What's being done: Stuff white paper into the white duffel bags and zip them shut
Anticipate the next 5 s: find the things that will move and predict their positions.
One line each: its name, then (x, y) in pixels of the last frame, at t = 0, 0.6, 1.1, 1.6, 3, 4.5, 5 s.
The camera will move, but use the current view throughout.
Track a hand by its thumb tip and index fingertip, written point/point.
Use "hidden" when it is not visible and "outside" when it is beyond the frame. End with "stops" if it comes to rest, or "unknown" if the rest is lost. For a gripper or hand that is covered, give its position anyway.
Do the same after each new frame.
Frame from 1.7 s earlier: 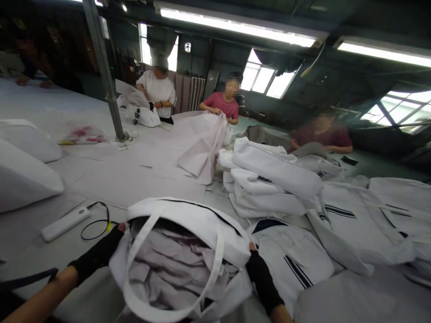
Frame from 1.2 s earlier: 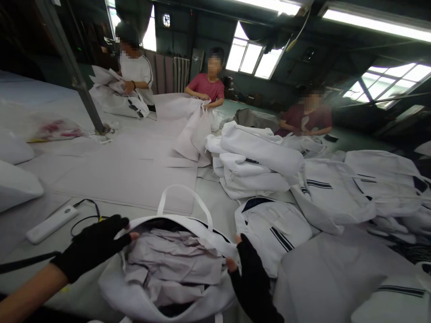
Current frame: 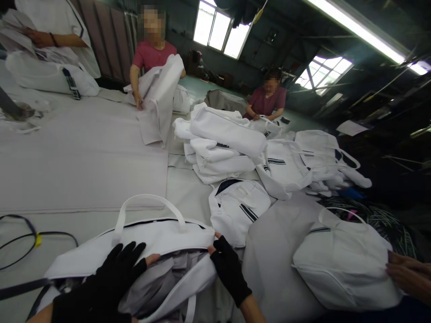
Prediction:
white duffel bag with dark stripes: (143, 267) (137, 270) (140, 269) (138, 269) (142, 265) (124, 253) (113, 255)
left hand: (133, 308)/(146, 257) (140, 279)/(155, 265) (140, 278)/(154, 265) (137, 276)/(152, 266) (121, 251)/(127, 246) (53, 292)/(47, 305) (45, 301)/(42, 303)
right hand: (212, 245)/(216, 234) (213, 247)/(214, 232) (216, 247)/(213, 232) (213, 248)/(208, 231) (148, 282)/(158, 277) (87, 289)/(62, 265) (57, 266)/(47, 249)

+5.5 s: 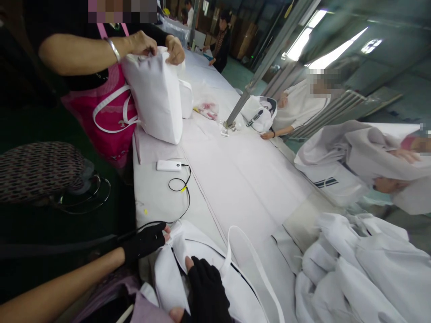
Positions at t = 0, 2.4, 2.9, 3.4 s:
white duffel bag with dark stripes: (207, 283) outside outside outside
right hand: (179, 302)/(191, 259) (203, 318)/(215, 299) (217, 283)/(214, 272) (209, 303)/(206, 296)

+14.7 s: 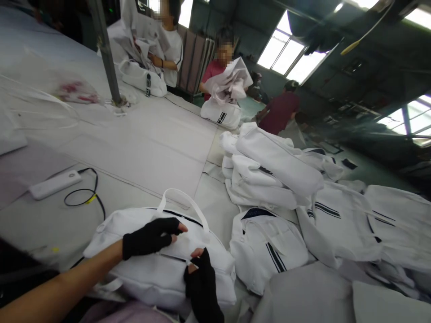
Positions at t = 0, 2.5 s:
white duffel bag with dark stripes: (162, 255) (189, 228)
left hand: (174, 235)/(183, 227) (143, 211)/(142, 200)
right hand: (191, 259)/(189, 254) (235, 243)/(241, 239)

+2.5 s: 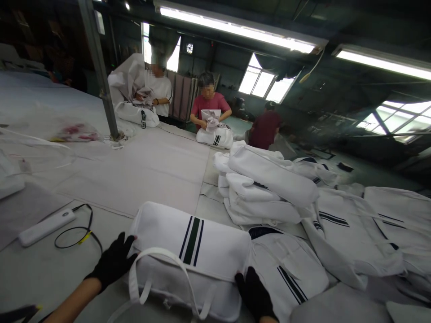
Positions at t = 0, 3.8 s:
white duffel bag with dark stripes: (187, 258) (176, 261)
left hand: (138, 245)/(137, 233) (171, 228)/(170, 208)

